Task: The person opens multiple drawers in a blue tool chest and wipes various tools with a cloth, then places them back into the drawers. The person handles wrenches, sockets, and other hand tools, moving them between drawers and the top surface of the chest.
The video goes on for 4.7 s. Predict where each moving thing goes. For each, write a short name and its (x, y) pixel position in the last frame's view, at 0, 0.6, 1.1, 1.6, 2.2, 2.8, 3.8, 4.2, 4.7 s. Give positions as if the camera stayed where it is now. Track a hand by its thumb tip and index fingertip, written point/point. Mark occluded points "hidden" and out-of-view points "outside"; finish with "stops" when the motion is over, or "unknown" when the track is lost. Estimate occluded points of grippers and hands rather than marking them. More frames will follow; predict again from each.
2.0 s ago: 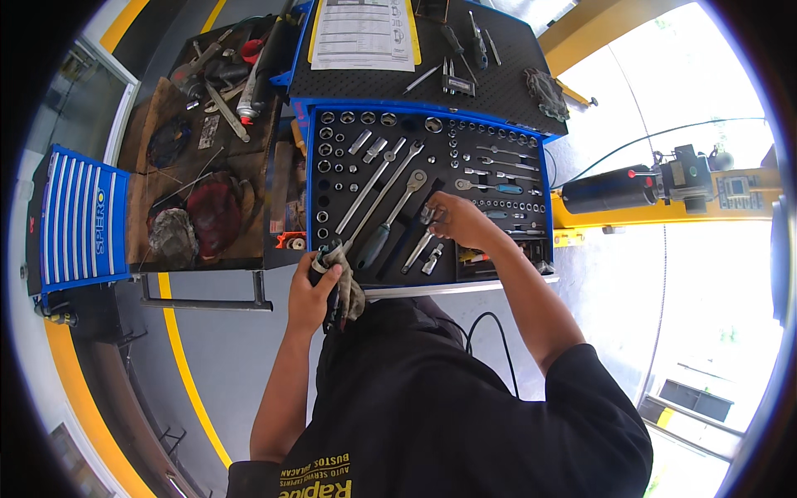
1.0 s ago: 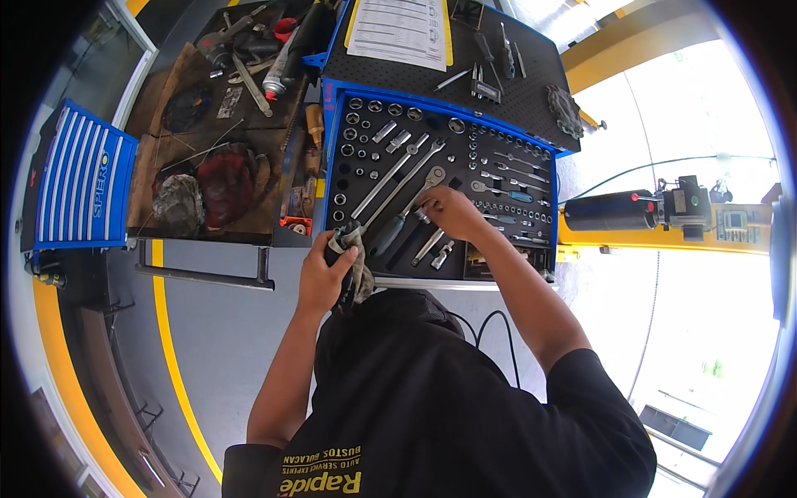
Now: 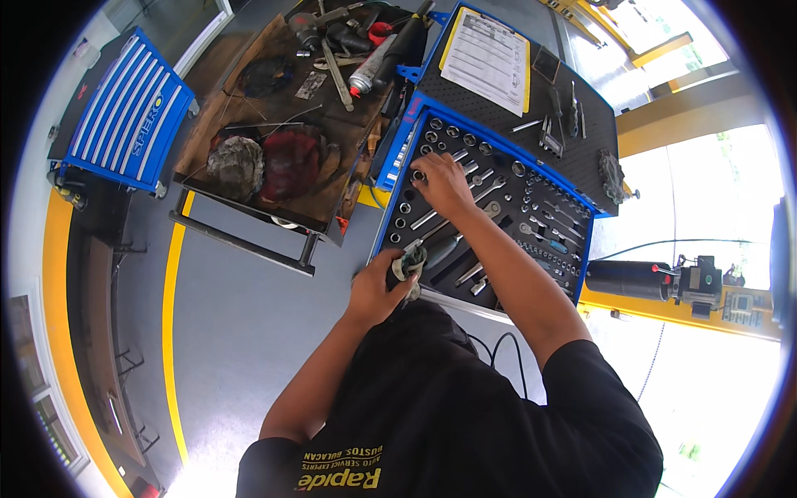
small chrome socket: (418, 177) (413, 190) (408, 207) (408, 204) (419, 207) (409, 204) hidden hidden (395, 212)
navy and off-white rag: (397, 271) (406, 283) (407, 283) (409, 283) (408, 283) (407, 283) (396, 286) stops
right hand: (418, 183)/(416, 170) (418, 194)/(413, 184) (409, 214)/(406, 199) (413, 199)/(420, 195) (415, 192)/(438, 204) (403, 188)/(426, 192) (395, 200)/(412, 206) (389, 199)/(409, 206) (388, 212)/(411, 214)

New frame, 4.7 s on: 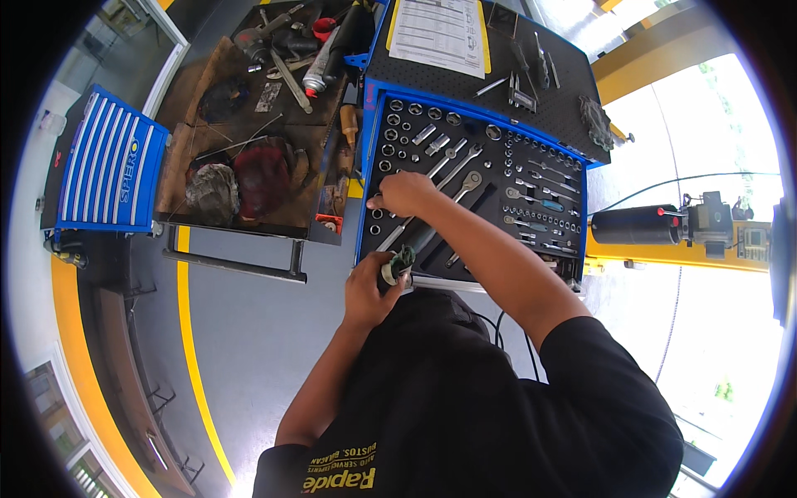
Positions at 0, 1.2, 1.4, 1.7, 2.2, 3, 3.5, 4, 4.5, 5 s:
small chrome socket: (374, 203) (383, 180) (382, 181) (385, 166) stops
green, grey and red rag: (402, 260) (404, 258) (398, 254) (370, 246) (386, 172) (492, 203) (493, 224) (546, 211) (542, 268) (505, 296)
navy and off-white rag: (387, 274) (389, 272) (385, 269) (357, 263) (366, 185) (260, 75) (252, 71) (361, 151) (456, 240) (454, 314)
left hand: (402, 275)/(391, 259) (406, 273)/(393, 256) (402, 268)/(389, 252) (341, 234)/(354, 232) (371, 171)/(379, 161) (267, 69)/(239, 68) (252, 70)/(242, 66) (355, 139)/(374, 137) (442, 219)/(478, 226) (465, 272)/(492, 252)
right hand: (367, 205)/(392, 201) (381, 186)/(392, 173) (379, 188)/(391, 175) (378, 236)/(382, 218) (380, 190)/(398, 156) (547, 200)/(525, 186) (553, 221)/(532, 205) (601, 242)/(572, 197) (570, 276)/(563, 249) (497, 332)/(518, 294)

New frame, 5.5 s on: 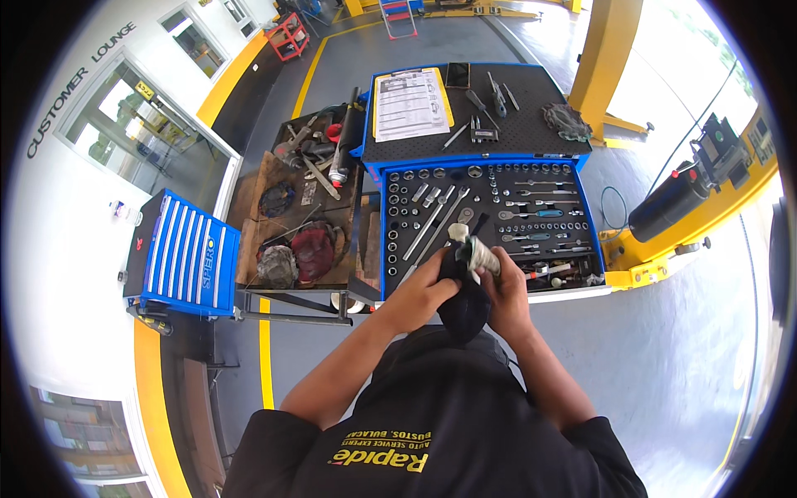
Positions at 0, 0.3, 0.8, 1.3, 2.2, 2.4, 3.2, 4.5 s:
green, grey and red rag: (479, 261) (468, 256) (448, 271) (445, 273) (444, 255) (454, 260) (493, 269) (505, 284)
navy and off-white rag: (461, 293) (442, 281) (413, 280) (424, 267) (421, 234) (388, 234) (395, 229) (322, 133)
left hand: (456, 283)/(464, 249) (432, 291)/(435, 253) (415, 286)/(420, 259) (434, 279)/(418, 264) (422, 242)/(415, 226) (398, 229)/(388, 218) (396, 229)/(394, 219) (328, 138)/(318, 139)
right hand: (476, 270)/(482, 267) (464, 246)/(451, 246) (439, 272)/(438, 258) (438, 255)/(429, 254) (439, 231)/(432, 232) (454, 244)/(462, 246) (494, 254)/(501, 257) (503, 274)/(516, 278)

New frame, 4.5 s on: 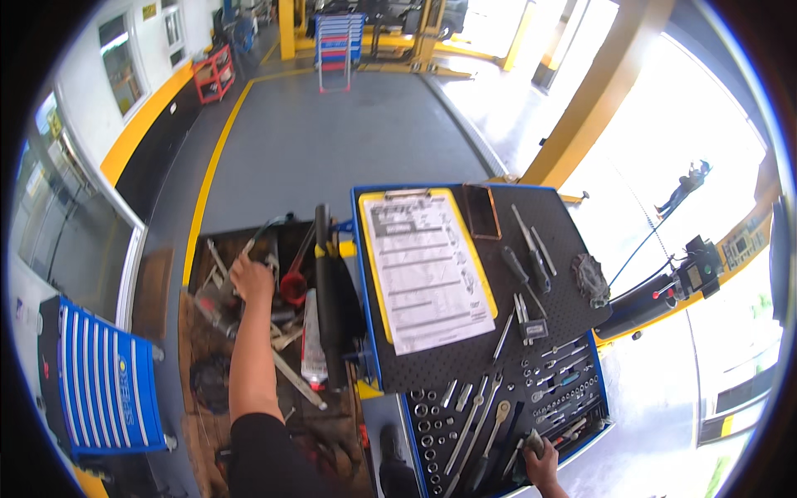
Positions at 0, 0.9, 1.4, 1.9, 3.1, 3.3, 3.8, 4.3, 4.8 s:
green, grey and red rag: (529, 453) (525, 447) (573, 473) (568, 494) (599, 484) (604, 494) (590, 489) (611, 481) (582, 489)
navy and off-white rag: (259, 259) (312, 385) (554, 481) outside (578, 487) (578, 491) outside outside (577, 486)
large chrome socket: hidden (319, 367) hidden hidden hidden hidden (589, 486) (607, 476) (579, 486)
left hand: (270, 267)/(253, 266) (284, 368)/(312, 361) (558, 480)/(560, 469) outside (583, 488)/(589, 475) (586, 487)/(588, 477) outside outside/(592, 458) (578, 495)/(577, 480)
right hand: (528, 447)/(535, 444) (524, 443)/(521, 439) (578, 468)/(575, 452) (568, 482)/(552, 482) (602, 483)/(605, 464) (607, 487)/(617, 471) (597, 477)/(581, 468) (628, 462)/(619, 444) (596, 467)/(579, 460)

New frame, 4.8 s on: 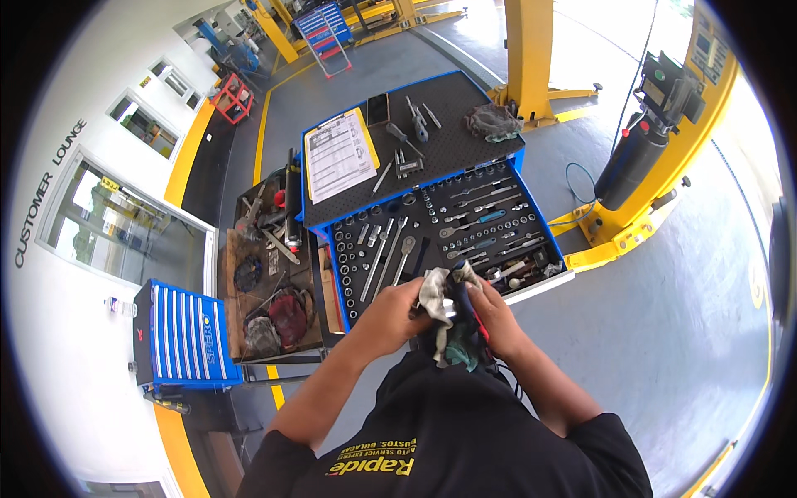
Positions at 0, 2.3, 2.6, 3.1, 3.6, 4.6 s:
green, grey and red rag: (464, 321) (445, 312) (479, 289) (447, 321) (445, 311) (467, 316)
navy and off-white rag: (433, 301) (417, 320) (420, 314) (418, 332) (408, 320) (435, 327)
large chrome socket: (446, 308) (428, 290) (441, 293) hidden hidden (455, 307)
left hand: (434, 313)/(436, 294) (412, 303)/(422, 288) (411, 303)/(418, 280) (406, 312)/(441, 301) (402, 312)/(414, 284) (439, 330)/(442, 309)
right hand: (466, 285)/(449, 276) (437, 307)/(444, 285) (480, 250)/(477, 251) (435, 332)/(425, 304) (433, 333)/(428, 286) (474, 269)/(452, 270)

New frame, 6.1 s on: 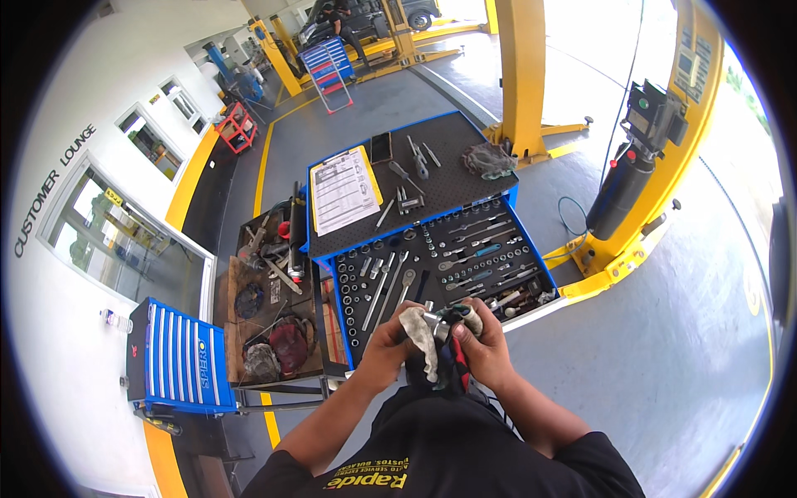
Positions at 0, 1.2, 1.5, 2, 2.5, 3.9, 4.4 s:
green, grey and red rag: (460, 339) (463, 313) (467, 307) (450, 324) (449, 321) (476, 311) (473, 325)
navy and off-white rag: (421, 346) (440, 352) (428, 343) (424, 344) (420, 343) (393, 342) (381, 287)
large chrome socket: (437, 326) (460, 340) (444, 322) hidden hidden (402, 318) (390, 265)
left hand: (423, 341)/(428, 313) (446, 353)/(450, 335) (430, 335)/(433, 314) (417, 331)/(425, 312) (414, 331)/(421, 311) (390, 332)/(391, 320) (380, 275)/(383, 271)
right hand: (451, 324)/(452, 318) (471, 297)/(454, 294) (486, 294)/(461, 285) (456, 318)/(441, 308) (455, 312)/(441, 301) (481, 287)/(474, 290) (473, 314)/(482, 312)

